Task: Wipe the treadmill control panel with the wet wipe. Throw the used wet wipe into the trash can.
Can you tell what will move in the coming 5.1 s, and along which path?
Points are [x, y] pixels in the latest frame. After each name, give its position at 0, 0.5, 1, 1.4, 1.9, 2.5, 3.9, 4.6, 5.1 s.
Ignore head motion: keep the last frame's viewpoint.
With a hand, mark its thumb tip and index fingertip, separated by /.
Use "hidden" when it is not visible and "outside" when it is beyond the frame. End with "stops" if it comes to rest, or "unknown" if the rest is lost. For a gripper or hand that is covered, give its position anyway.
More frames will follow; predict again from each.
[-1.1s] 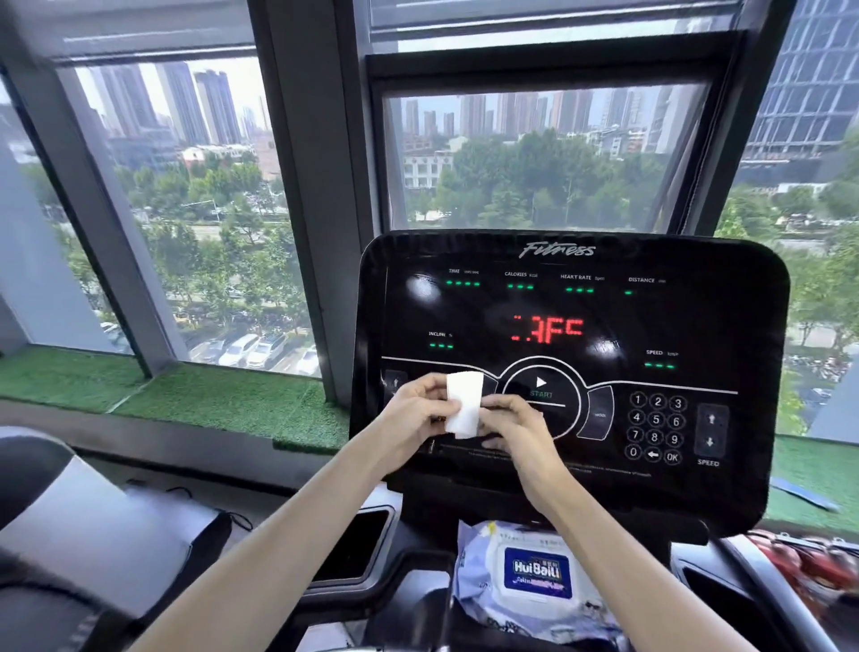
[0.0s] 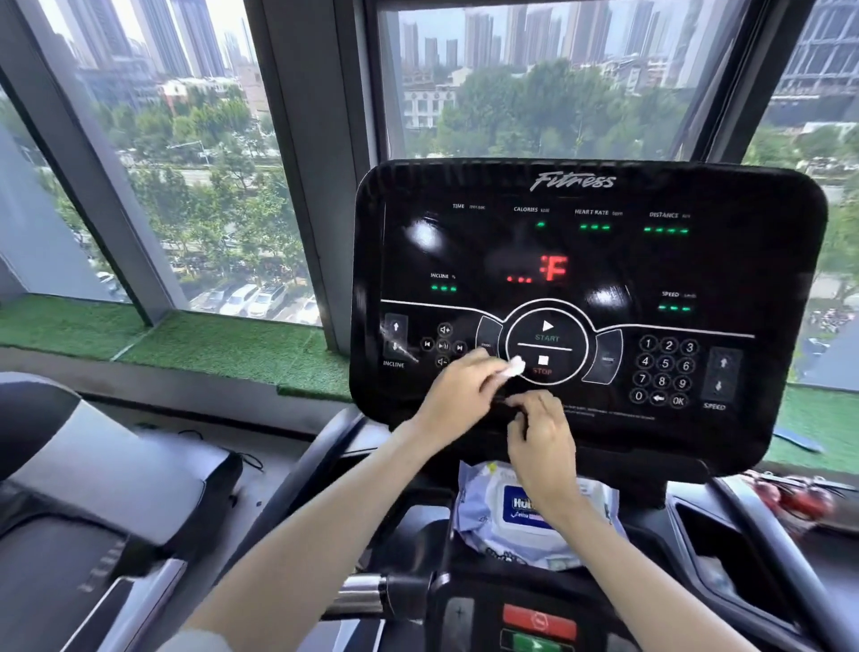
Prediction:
white wet wipe: [510, 368] [545, 375] [462, 363] [667, 371] [559, 367] [731, 256] [461, 303] outside hidden
left hand: [494, 368]/[499, 362] [538, 383]/[540, 377] [460, 374]/[459, 368] [655, 369]/[663, 365] [562, 384]/[561, 375] [719, 271]/[722, 266] [444, 303]/[458, 302] outside unknown
right hand: [523, 421]/[511, 404] [573, 445]/[560, 428] [617, 449]/[601, 436] [667, 469]/[651, 453] [676, 497]/[659, 456] [771, 514]/[750, 477] [582, 427]/[564, 410] outside unknown

